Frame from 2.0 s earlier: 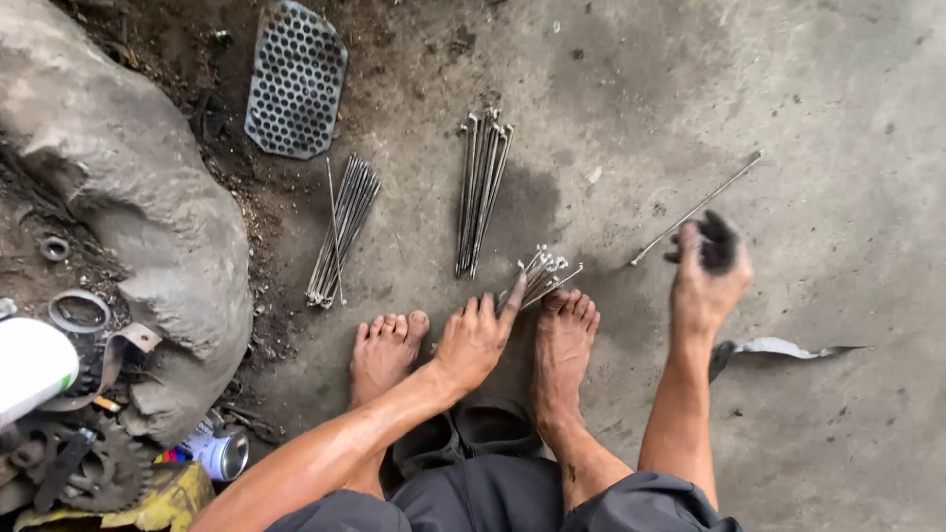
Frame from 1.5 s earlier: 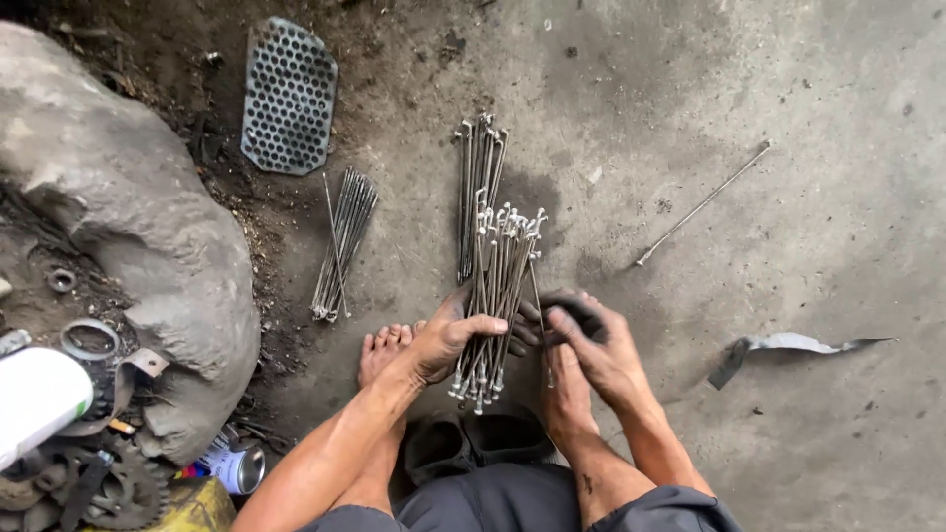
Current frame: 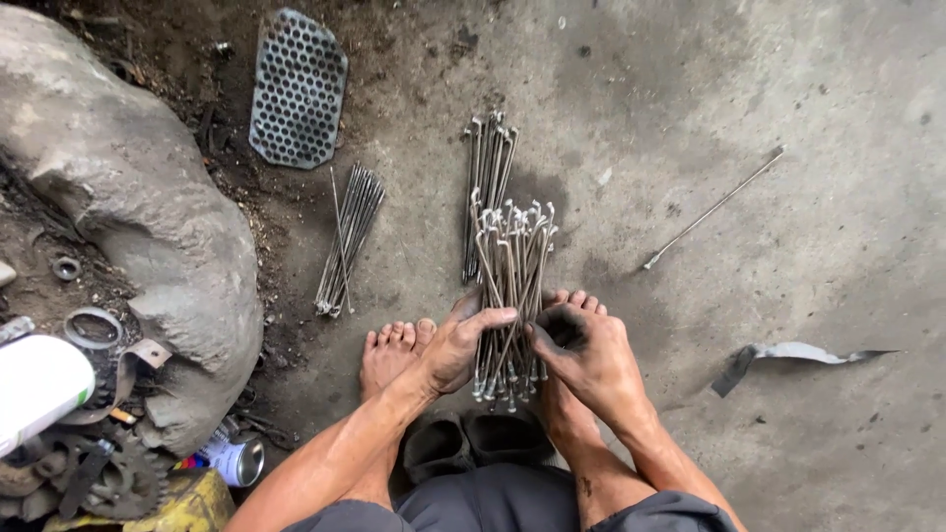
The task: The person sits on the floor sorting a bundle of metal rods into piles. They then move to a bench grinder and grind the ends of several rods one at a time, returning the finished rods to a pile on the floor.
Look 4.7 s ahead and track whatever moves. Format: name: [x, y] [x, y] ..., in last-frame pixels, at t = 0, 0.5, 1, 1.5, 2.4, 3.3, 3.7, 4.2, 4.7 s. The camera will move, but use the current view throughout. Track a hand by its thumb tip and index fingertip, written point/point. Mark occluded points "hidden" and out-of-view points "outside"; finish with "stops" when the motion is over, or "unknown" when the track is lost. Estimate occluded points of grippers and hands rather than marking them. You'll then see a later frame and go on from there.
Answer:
large bundle of metal spokes: [510, 300] [513, 297] [491, 289] [455, 284] [372, 293] [389, 294] [387, 297] [402, 295] [409, 298]
single metal spoke: [535, 318] [547, 322] [570, 318] [563, 305] [519, 214] [506, 214] hidden hidden hidden
left hand: [504, 309]/[508, 282] [529, 322]/[517, 280] [516, 313]/[513, 280] [482, 309]/[480, 276] [404, 314]/[408, 297] [418, 309]/[410, 293] [413, 307]/[413, 294] [428, 294]/[423, 287] [431, 293]/[437, 292]
right hand: [527, 331]/[535, 326] [537, 339]/[544, 328] [568, 331]/[569, 316] [556, 317]/[561, 304] [517, 223]/[520, 209] [501, 219]/[507, 213] [499, 221]/[511, 207] [511, 227]/[520, 229] [507, 195]/[520, 202]

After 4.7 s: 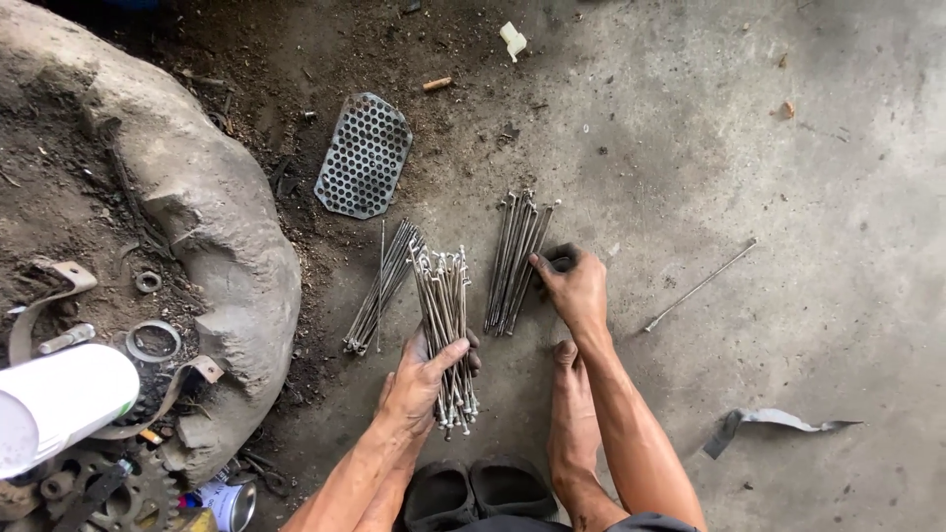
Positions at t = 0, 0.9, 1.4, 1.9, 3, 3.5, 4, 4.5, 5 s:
pile of dark metal spokes: [514, 262] [514, 262] [514, 262] [514, 262] [514, 262] [514, 262] [570, 268] [572, 252] [570, 269]
left hand: [469, 332]/[471, 333] [463, 335]/[458, 329] [466, 336]/[467, 334] [466, 343]/[459, 313] [467, 341]/[466, 327] [465, 341]/[466, 323] [463, 340]/[461, 329] [462, 341]/[460, 336] [458, 339]/[449, 328]
right hand: [531, 255]/[541, 263] [528, 265]/[532, 265] [531, 265]/[539, 265] [550, 269]/[561, 270] [541, 260]/[549, 260] [513, 256]/[524, 253] [536, 263]/[548, 254] [502, 261]/[520, 256] [545, 269]/[555, 260]

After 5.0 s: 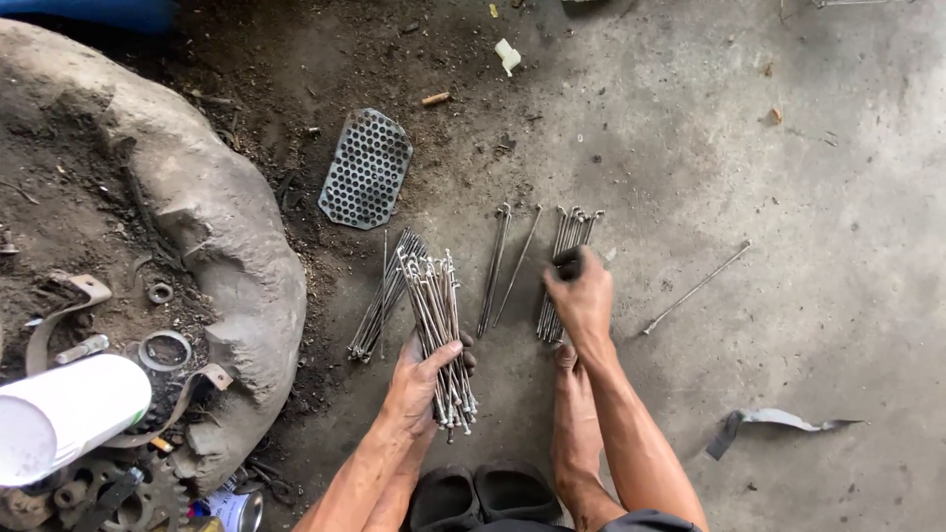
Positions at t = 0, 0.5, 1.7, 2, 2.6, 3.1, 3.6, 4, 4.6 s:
large bundle of metal spokes: [440, 340] [443, 338] [470, 352] [472, 353] [485, 355] [495, 362] [494, 373] [496, 372] [503, 374]
single metal spoke: hidden hidden hidden hidden hidden hidden [521, 337] [522, 340] [586, 291]
left hand: [460, 342]/[451, 331] [461, 335]/[462, 331] [487, 357]/[477, 338] [492, 379]/[475, 326] [464, 367]/[478, 356] [458, 381]/[481, 367] [503, 387]/[502, 351] [505, 390]/[485, 348] [516, 417]/[488, 349]
right hand: [544, 272]/[554, 264] [516, 267]/[532, 268] [514, 310]/[515, 310] [489, 338]/[499, 329] [511, 317]/[514, 323] [513, 301]/[509, 275] [540, 280]/[534, 259] [535, 301]/[544, 257] [606, 266]/[590, 245]

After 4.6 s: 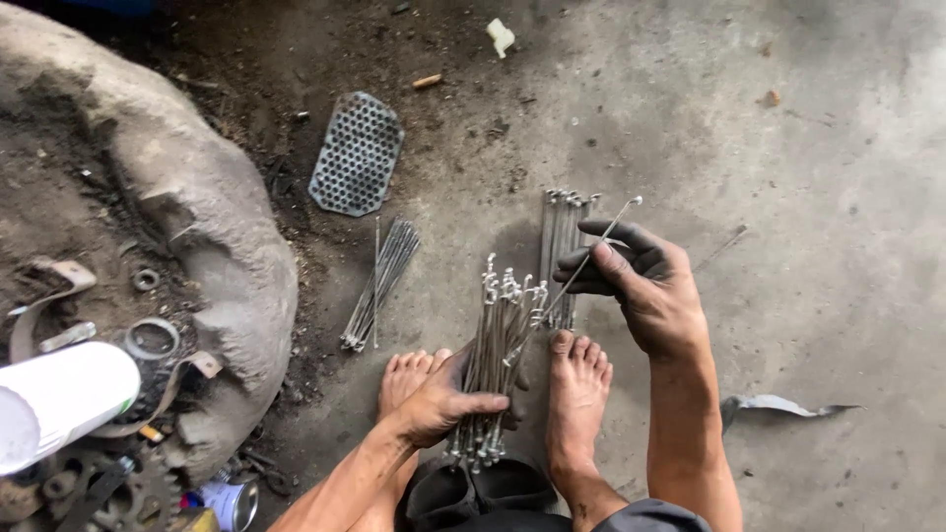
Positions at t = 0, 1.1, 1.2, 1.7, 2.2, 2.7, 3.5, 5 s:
large bundle of metal spokes: [495, 362] [454, 331] [455, 335] [470, 331] [461, 329] [481, 337] [491, 338] [460, 325]
single metal spoke: [576, 275] [575, 276] [573, 284] [564, 291] [571, 260] hidden hidden hidden
left hand: [509, 404]/[481, 337] [475, 358]/[483, 330] [473, 359]/[481, 325] [477, 359]/[444, 313] [499, 345]/[442, 312] [492, 378]/[476, 315] [477, 356]/[466, 322] [427, 317]/[472, 303]
right hand: [597, 248]/[580, 228] [595, 251]/[581, 221] [597, 258]/[577, 227] [577, 259]/[568, 242] [555, 238]/[574, 223] [466, 289]/[467, 239] [508, 287]/[508, 233] [550, 316]/[543, 303]

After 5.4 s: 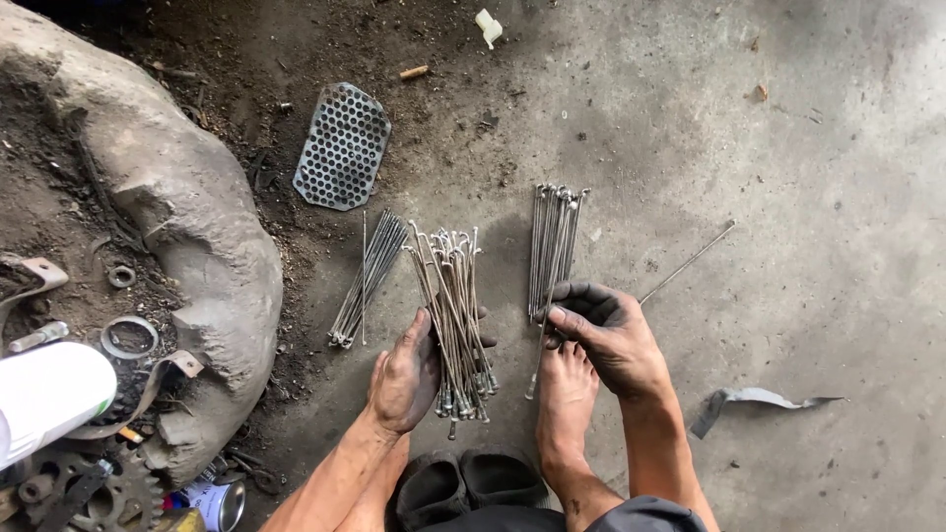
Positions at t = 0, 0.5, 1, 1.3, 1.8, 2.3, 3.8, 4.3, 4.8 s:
large bundle of metal spokes: [452, 325] [452, 324] [452, 323] [459, 324] [458, 329] [461, 335] [473, 350] [460, 338] [453, 331]
single metal spoke: [548, 301] [550, 302] [551, 300] [568, 260] hidden hidden hidden hidden hidden
single metal spoke: hidden hidden hidden hidden hidden [498, 319] [599, 261] [569, 251] hidden
left hand: [419, 318]/[464, 301] [416, 317]/[462, 305] [415, 320]/[467, 313] [423, 316]/[472, 306] [474, 346]/[449, 311] [463, 352]/[457, 319] [489, 371]/[497, 377] [479, 354]/[483, 340] [466, 341]/[490, 342]
right hand: [557, 309]/[555, 294] [556, 311]/[557, 296] [555, 318]/[556, 295] [561, 270]/[565, 261] [517, 303]/[513, 286] [493, 324]/[493, 316] [663, 165]/[662, 174] [574, 187]/[582, 184] [558, 276]/[556, 268]

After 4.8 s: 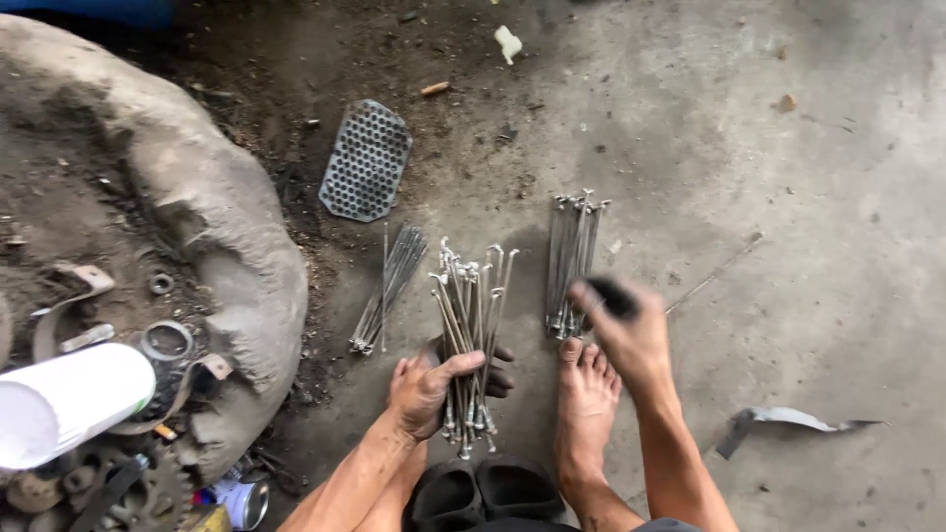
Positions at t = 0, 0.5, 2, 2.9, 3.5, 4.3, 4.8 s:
pair of metal spokes: hidden [517, 329] [532, 329] [533, 325] [531, 317] [588, 329] [630, 305]
left hand: [482, 353]/[507, 354] [477, 364]/[461, 332] [490, 355]/[481, 380] [497, 359]/[459, 355] [532, 369]/[513, 339] [463, 372]/[462, 345] [457, 371]/[462, 340]
right hand: [575, 289]/[574, 281] [504, 341]/[502, 334] [523, 320]/[528, 327] [523, 317]/[528, 327] [512, 324]/[524, 326] [600, 325]/[600, 325] [647, 287]/[638, 265]

